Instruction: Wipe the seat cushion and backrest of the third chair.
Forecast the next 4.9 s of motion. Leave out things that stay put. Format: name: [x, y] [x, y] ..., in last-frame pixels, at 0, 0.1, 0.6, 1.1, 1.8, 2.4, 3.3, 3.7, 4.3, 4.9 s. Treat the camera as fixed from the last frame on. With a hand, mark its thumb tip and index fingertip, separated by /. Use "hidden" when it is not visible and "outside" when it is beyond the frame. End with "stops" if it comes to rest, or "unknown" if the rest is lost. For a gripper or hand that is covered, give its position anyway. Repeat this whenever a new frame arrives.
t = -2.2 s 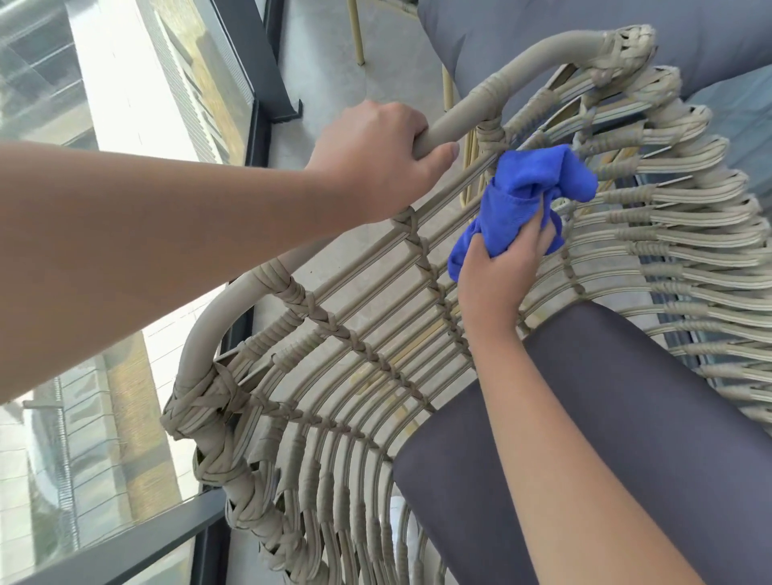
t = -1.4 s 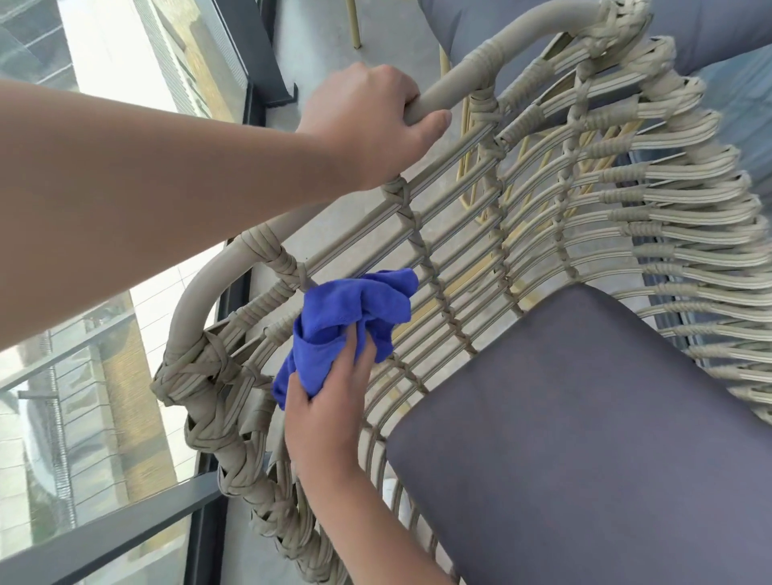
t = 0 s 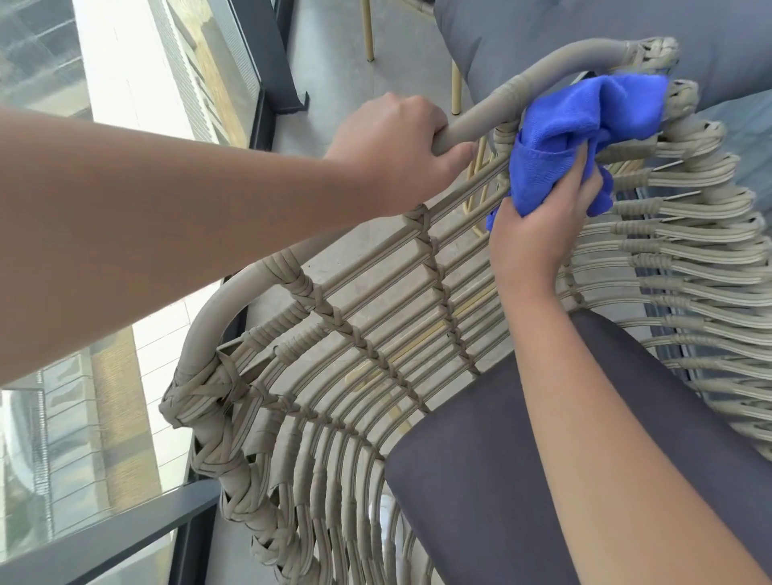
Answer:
blue cleaning cloth: [577, 135] [560, 145] [443, 239] [311, 343] [537, 208] [600, 94] [442, 216] [332, 296] [290, 337] [456, 405]
woven wicker chair with gray seat cushion: [485, 368] [485, 368] [482, 369] [485, 370] [483, 370] [484, 368] [476, 377] [477, 378] [477, 384] [502, 407]
left hand: [466, 141]/[418, 163] [464, 140]/[416, 161] [467, 139]/[413, 161] [468, 141]/[416, 162] [465, 143]/[415, 163] [478, 109]/[410, 161] [469, 85]/[405, 144] [464, 105]/[412, 150] [456, 106]/[409, 149] [438, 200]/[404, 163]
right hand: [518, 201]/[579, 134] [506, 214]/[565, 149] [380, 285]/[441, 233] [261, 389]/[319, 319] [503, 234]/[552, 204] [530, 120]/[591, 89] [394, 271]/[427, 210] [295, 356]/[309, 295] [268, 389]/[275, 330] [451, 414]/[459, 396]

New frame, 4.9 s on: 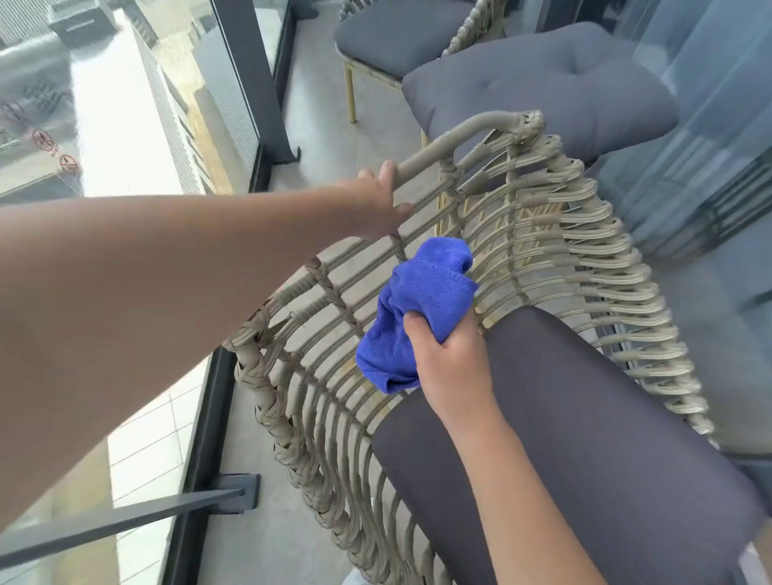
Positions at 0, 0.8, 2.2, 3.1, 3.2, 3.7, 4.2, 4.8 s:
woven wicker chair with gray seat cushion: [464, 368] [464, 417] stops

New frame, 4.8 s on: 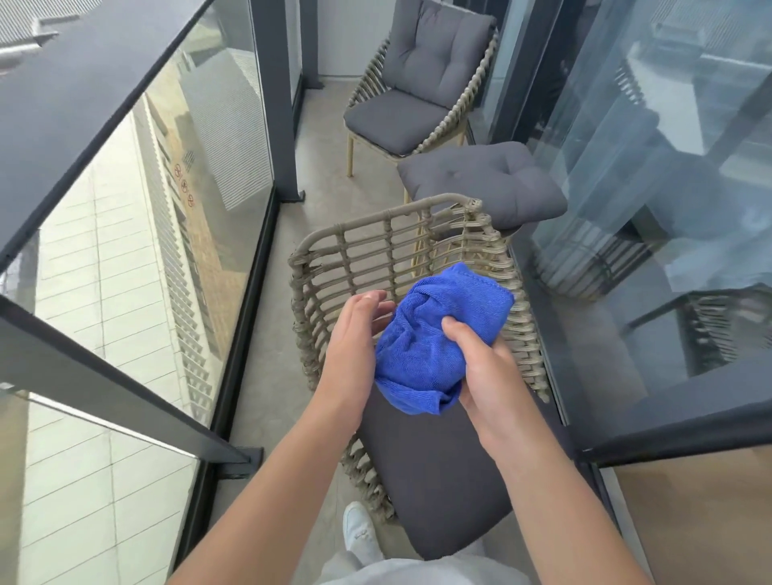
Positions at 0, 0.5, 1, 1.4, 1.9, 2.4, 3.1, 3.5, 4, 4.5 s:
blue cleaning cloth: [437, 335] [578, 368] [689, 376] [709, 381] [702, 377] [568, 324] [495, 226] [480, 229] [461, 261] [456, 257]
woven wicker chair with gray seat cushion: [413, 364] [413, 364] [413, 364] [413, 364] [413, 364] [413, 364] [413, 364] [413, 364] [413, 364] [386, 301]
left hand: [377, 293]/[396, 297] [517, 317]/[523, 319] [609, 343]/[607, 335] [626, 350]/[627, 341] [594, 344]/[608, 339] [459, 286]/[472, 284] [474, 207]/[468, 217] [480, 221]/[465, 214] [460, 252]/[453, 251] [464, 245]/[448, 238]
right hand: [440, 320]/[435, 308] [577, 352]/[567, 338] [706, 359]/[666, 341] [721, 365]/[693, 348] [710, 361]/[688, 344] [568, 307]/[563, 295] [489, 220]/[488, 209] [487, 238]/[484, 213] [472, 252]/[470, 235] [483, 252]/[483, 243]

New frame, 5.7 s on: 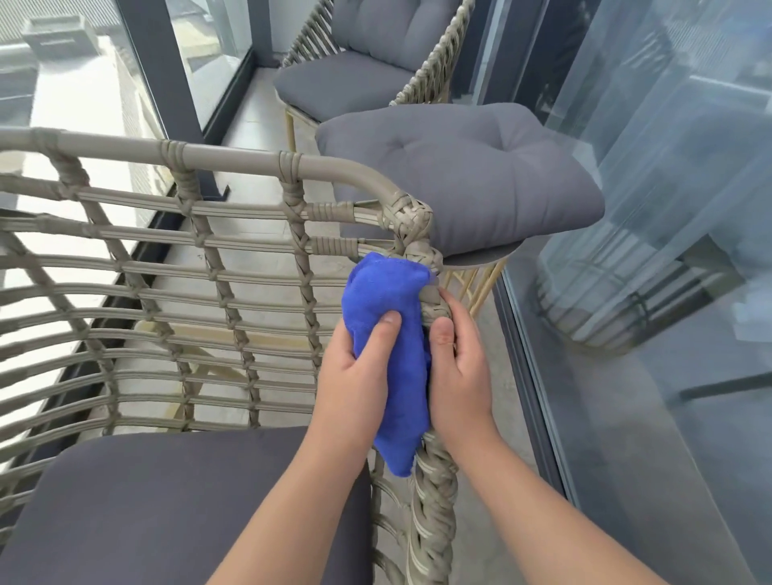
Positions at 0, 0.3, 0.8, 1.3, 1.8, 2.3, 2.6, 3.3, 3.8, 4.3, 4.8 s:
blue cleaning cloth: [391, 344] [351, 295] [391, 334] [362, 348] [395, 375] [371, 333] [385, 342] [366, 391] [392, 402] [378, 391] [392, 417]
left hand: [390, 313]/[399, 303] [352, 279]/[346, 278] [390, 310]/[402, 309] [371, 337]/[370, 334] [411, 371]/[404, 383] [382, 294]/[374, 288] [397, 305]/[396, 297] [367, 353]/[367, 348] [402, 377]/[406, 379] [379, 354]/[388, 358] [400, 385]/[403, 388]

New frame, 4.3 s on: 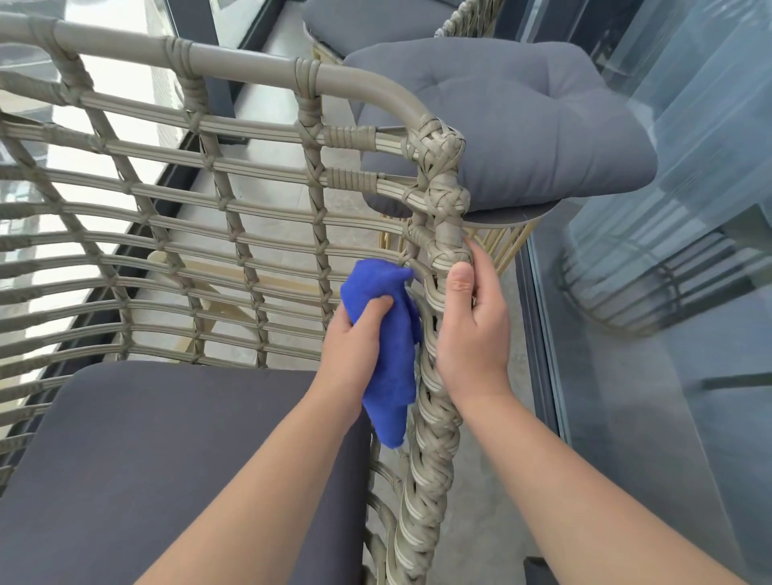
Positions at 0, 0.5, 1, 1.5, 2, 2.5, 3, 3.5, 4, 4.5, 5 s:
blue cleaning cloth: [386, 338] [398, 366] [378, 375] [395, 375] [390, 415] [394, 360] [386, 425] [392, 384] [394, 432] [379, 406] [392, 409]
woven wicker chair with gray seat cushion: [227, 364] [223, 381] [224, 380] [233, 385] [232, 386] [240, 389] [233, 395] [228, 392] [229, 390] [235, 387] [241, 390]
left hand: [390, 300]/[399, 305] [410, 334]/[413, 338] [382, 340]/[389, 339] [409, 348]/[412, 355] [400, 378]/[407, 378] [408, 325]/[410, 328] [399, 385]/[407, 386] [415, 360]/[416, 356] [407, 408]/[414, 416] [393, 365]/[389, 379] [416, 388]/[413, 395]
right hand: [462, 265]/[463, 237] [462, 261]/[459, 237] [473, 357]/[462, 343] [472, 401]/[442, 427] [471, 402]/[442, 426] [470, 402]/[441, 430] [471, 403]/[445, 432] [469, 400]/[441, 434] [471, 403]/[444, 433] [472, 404]/[447, 438] [471, 402]/[445, 430]

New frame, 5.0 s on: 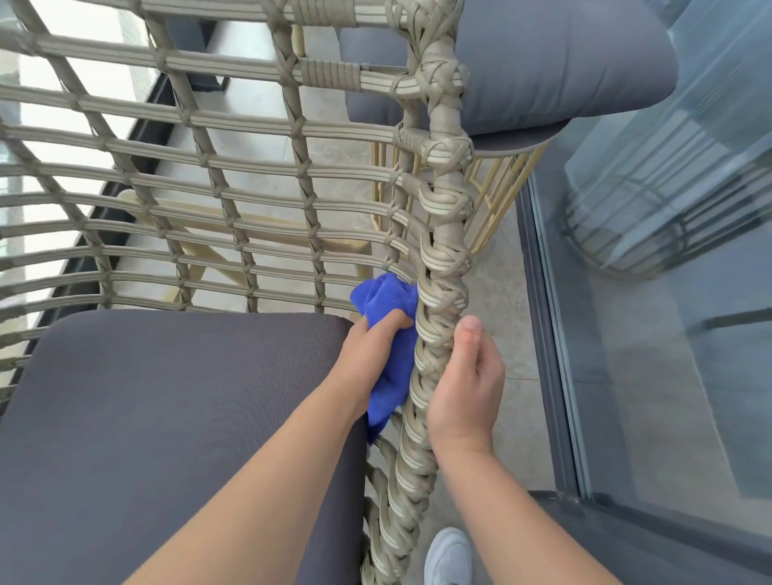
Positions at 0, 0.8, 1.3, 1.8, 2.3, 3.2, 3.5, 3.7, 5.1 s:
blue cleaning cloth: [390, 340] [377, 322] [382, 368] [367, 400] [385, 354] [349, 458] [380, 412] [381, 413] [362, 515]
woven wicker chair with gray seat cushion: [217, 311] [212, 326] [202, 349] [191, 343] [203, 340] [196, 357] [202, 359] [203, 357] [197, 381]
left hand: [414, 316]/[411, 326] [403, 288]/[386, 285] [398, 356]/[404, 363] [370, 374]/[382, 378] [391, 344]/[398, 336] [349, 434]/[351, 425] [388, 401]/[391, 399] [380, 403]/[388, 405] [366, 522]/[371, 485]
right hand: [475, 318]/[446, 350] [454, 406]/[432, 422] [457, 419]/[437, 444] [460, 421]/[439, 444] [453, 420]/[432, 433] [452, 424]/[434, 440] [451, 423]/[433, 439] [452, 422]/[434, 439] [454, 426]/[430, 431]

